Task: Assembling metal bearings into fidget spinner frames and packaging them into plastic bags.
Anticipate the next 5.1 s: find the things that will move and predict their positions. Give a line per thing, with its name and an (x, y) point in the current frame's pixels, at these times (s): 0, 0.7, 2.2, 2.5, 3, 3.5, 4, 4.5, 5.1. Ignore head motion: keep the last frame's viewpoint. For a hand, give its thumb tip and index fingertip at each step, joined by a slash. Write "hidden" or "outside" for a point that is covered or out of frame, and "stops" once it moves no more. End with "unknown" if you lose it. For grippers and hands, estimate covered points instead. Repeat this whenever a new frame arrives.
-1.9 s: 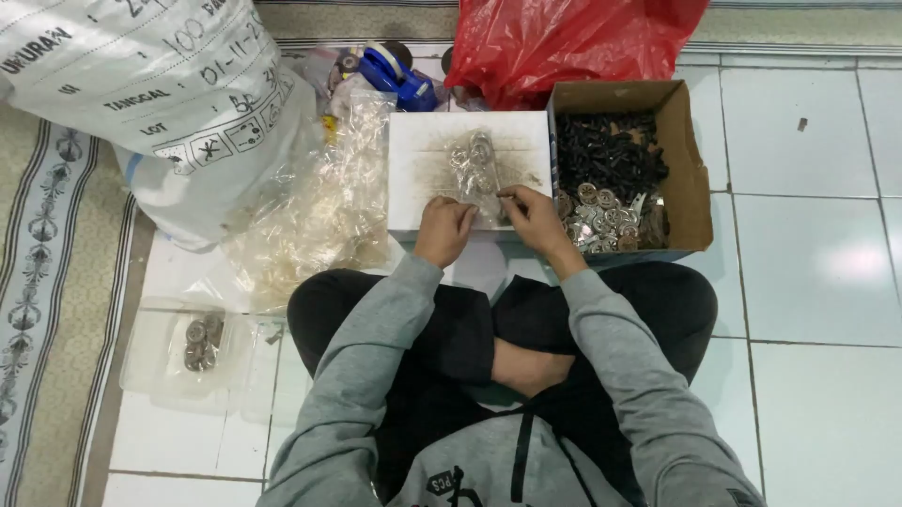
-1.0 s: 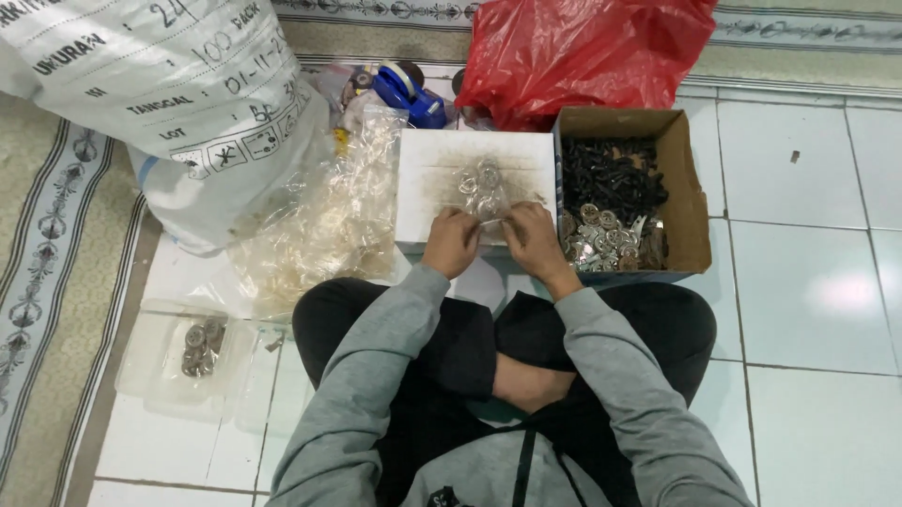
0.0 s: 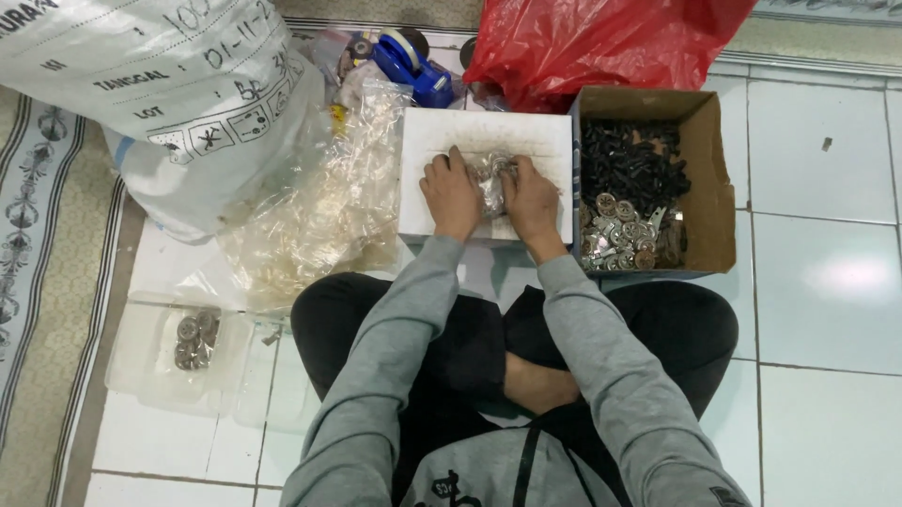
clear plastic bag of metal bearings: (489, 183) (484, 175) (475, 166) (474, 160) (474, 161) (477, 165) (476, 168) (484, 166) (482, 172)
strip of clear tape: hidden hidden hidden hidden hidden (444, 92) (445, 96) (460, 77) (481, 157)
left hand: (466, 172)/(454, 151) (488, 188)/(469, 155) (510, 208)/(498, 173) (509, 202)/(496, 170) (509, 200)/(496, 166) (509, 202)/(497, 167) (509, 201)/(496, 167) (511, 204)/(498, 162) (513, 205)/(500, 170)
right hand: (503, 173)/(512, 166) (486, 193)/(493, 157) (432, 65)/(434, 69) (429, 60)/(436, 68) (446, 82)/(453, 85) (448, 92)/(453, 88) (441, 102)/(463, 91) (470, 73)/(472, 68) (482, 164)/(487, 146)

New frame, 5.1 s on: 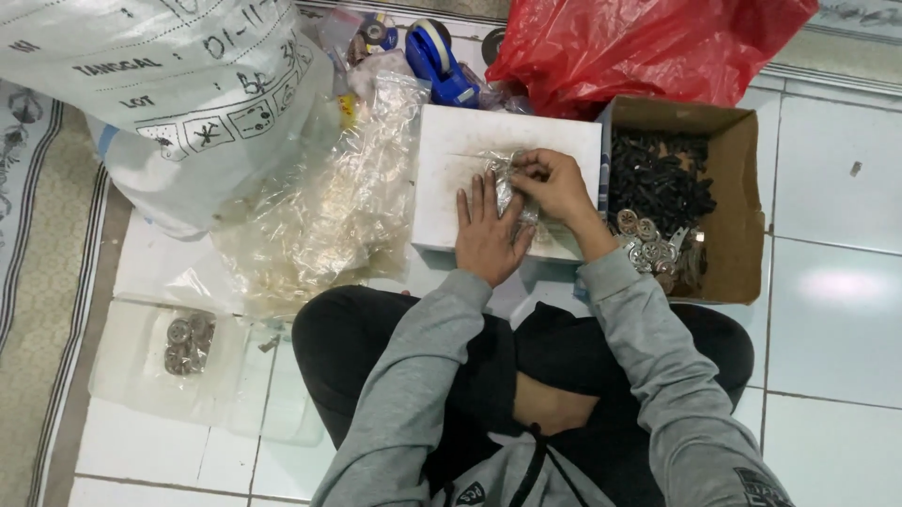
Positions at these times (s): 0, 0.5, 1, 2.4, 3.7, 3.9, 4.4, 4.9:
clear plastic bag of metal bearings: (505, 189) (503, 185) (517, 194) (517, 210) (517, 202) (513, 208) (519, 203) (512, 199)
strip of clear tape: (505, 172) (504, 175) (528, 170) hidden hidden hidden hidden hidden
left hand: (536, 227)/(525, 189) (533, 227)/(521, 197) (526, 232)/(525, 182) (488, 207)/(476, 186) (506, 189)/(496, 160) (505, 212)/(513, 192) (516, 233)/(514, 189) (517, 236)/(514, 186)
right hand: (505, 179)/(511, 160) (508, 183)/(523, 166) (537, 167)/(570, 158) (541, 208)/(543, 191) (536, 180)/(550, 163) (512, 208)/(513, 190) (518, 225)/(520, 187) (500, 225)/(511, 183)

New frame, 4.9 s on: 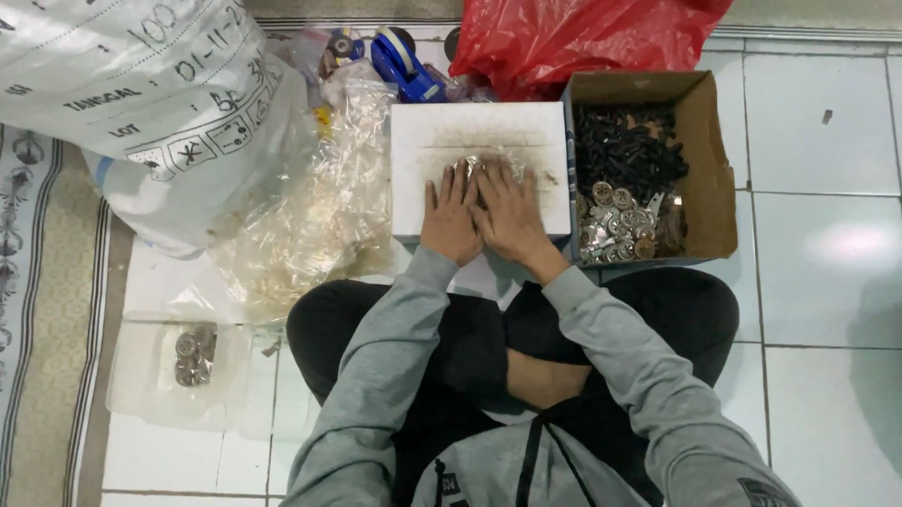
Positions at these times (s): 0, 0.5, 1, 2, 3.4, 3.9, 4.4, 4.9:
clear plastic bag of metal bearings: (475, 180) (481, 178) (469, 180) (487, 207) (207, 358) (207, 346) stops
left hand: (486, 216)/(478, 170) (481, 214)/(467, 149) (470, 210)/(472, 165) (490, 210)/(483, 199) (178, 392)/(157, 406) (223, 331)/(207, 315) (472, 248)/(467, 224) (617, 211)/(625, 205)
right hand: (468, 207)/(474, 167) (486, 190)/(499, 146) (468, 207)/(478, 164) (484, 199)/(503, 185) (180, 355)/(179, 328) (256, 267)/(258, 252) (529, 212)/(529, 196) (634, 222)/(634, 210)

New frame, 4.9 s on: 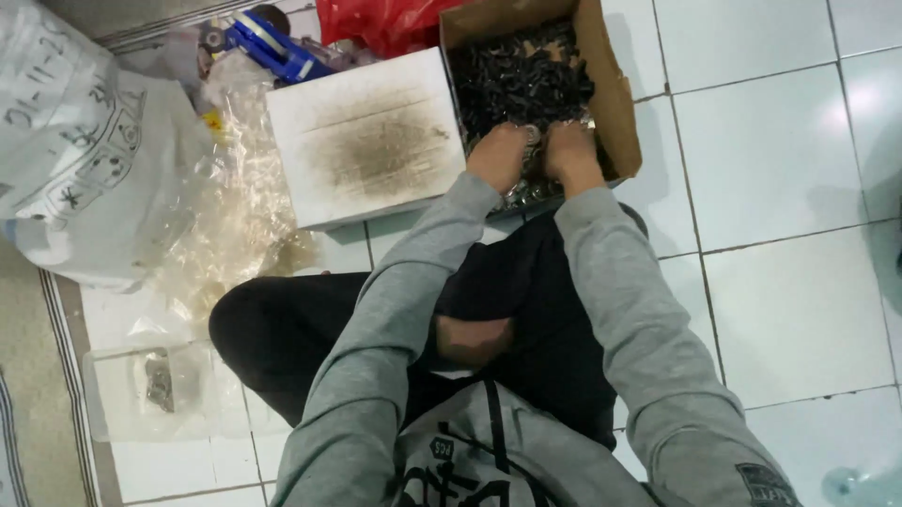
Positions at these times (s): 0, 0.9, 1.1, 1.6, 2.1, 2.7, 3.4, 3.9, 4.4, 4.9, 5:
bunch of round silver metal bearings: (536, 138) (549, 123) (485, 118) (393, 129) (386, 136) stops
bunch of round silver metal bearings: hidden hidden hidden hidden hidden (556, 146) (394, 119) (383, 112) (381, 104) (374, 114) (376, 113)
left hand: (514, 154)/(523, 144) (546, 125)/(548, 110) (481, 122)/(477, 105) (389, 144)/(382, 107) (433, 175)/(436, 153) (439, 180)/(442, 162) (389, 128)/(391, 129) (353, 135)/(346, 108) (384, 130)/(372, 104) (372, 127)/(357, 101) (371, 128)/(354, 103)
right hand: (552, 155)/(553, 141) (552, 116)/(556, 113) (479, 111)/(489, 107) (391, 119)/(392, 105) (532, 174)/(559, 151) (548, 164)/(555, 151) (392, 119)/(399, 108) (390, 113)/(401, 105) (381, 111)/(394, 98) (392, 109)/(392, 105) (397, 104)/(398, 103)

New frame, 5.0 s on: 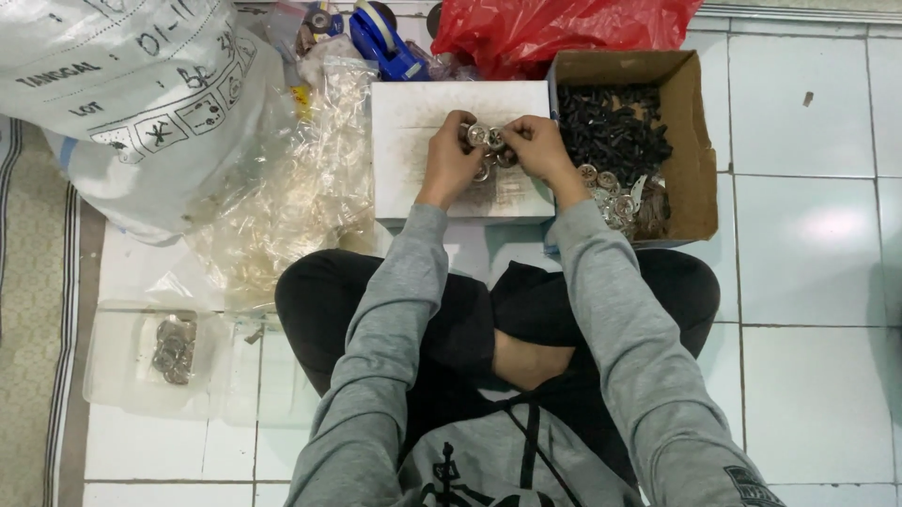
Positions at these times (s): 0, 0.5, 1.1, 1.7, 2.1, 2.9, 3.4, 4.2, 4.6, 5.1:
left hand: (482, 150)/(473, 122) (476, 142)/(467, 131) (462, 130)/(448, 105) (477, 137)/(478, 112) (495, 202)/(476, 161) (473, 169)/(469, 125) (472, 181)/(459, 136) (439, 158)/(433, 127) (547, 243)/(558, 231) (542, 211)/(550, 201)
right hand: (502, 132)/(502, 132) (496, 127)/(499, 122) (500, 121)/(503, 117) (518, 119)/(517, 110) (497, 185)/(497, 147) (482, 197)/(475, 160) (481, 198)/(482, 165) (612, 177)/(616, 157) (584, 216)/(591, 193) (573, 199)/(572, 195)

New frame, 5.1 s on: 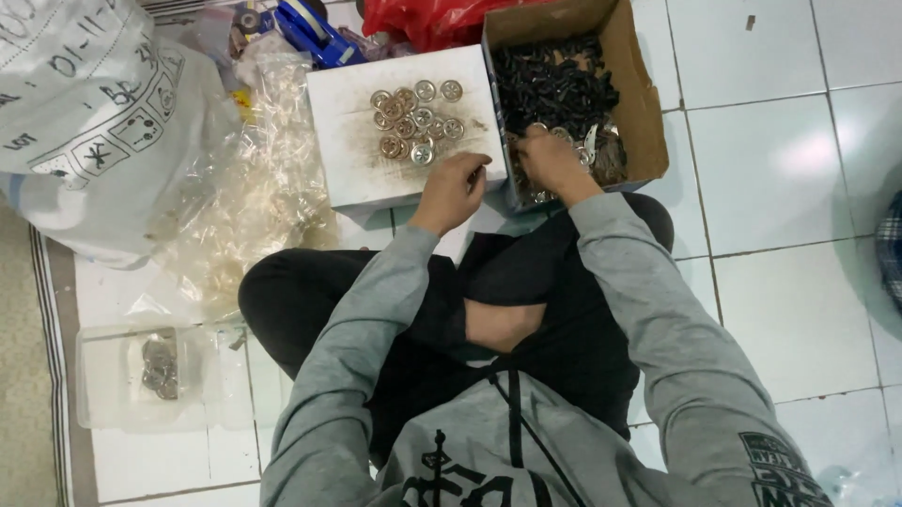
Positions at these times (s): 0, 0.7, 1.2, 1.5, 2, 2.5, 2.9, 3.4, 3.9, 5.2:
few round silver metal bearings: hidden (556, 135) (562, 121) (565, 114) (435, 103) hidden hidden hidden hidden hidden
small empty clear plastic bag: hidden hidden hidden hidden hidden hidden hidden hidden (122, 149) (428, 236)
left hand: (483, 170)/(491, 159) (538, 131)/(541, 137) (535, 127)/(535, 132) (561, 125)/(560, 115) (426, 106)/(423, 93) (427, 122)/(414, 93) (397, 120)/(383, 82) (248, 179)/(210, 177) (109, 165)/(110, 161) (424, 244)/(427, 234)
right hand: (522, 156)/(521, 153) (571, 134)/(567, 130) (568, 130)/(558, 121) (570, 108)/(571, 109) (445, 104)/(445, 103) (431, 124)/(423, 97) (432, 132)/(439, 89) (423, 138)/(439, 100) (440, 130)/(457, 94) (432, 245)/(435, 212)

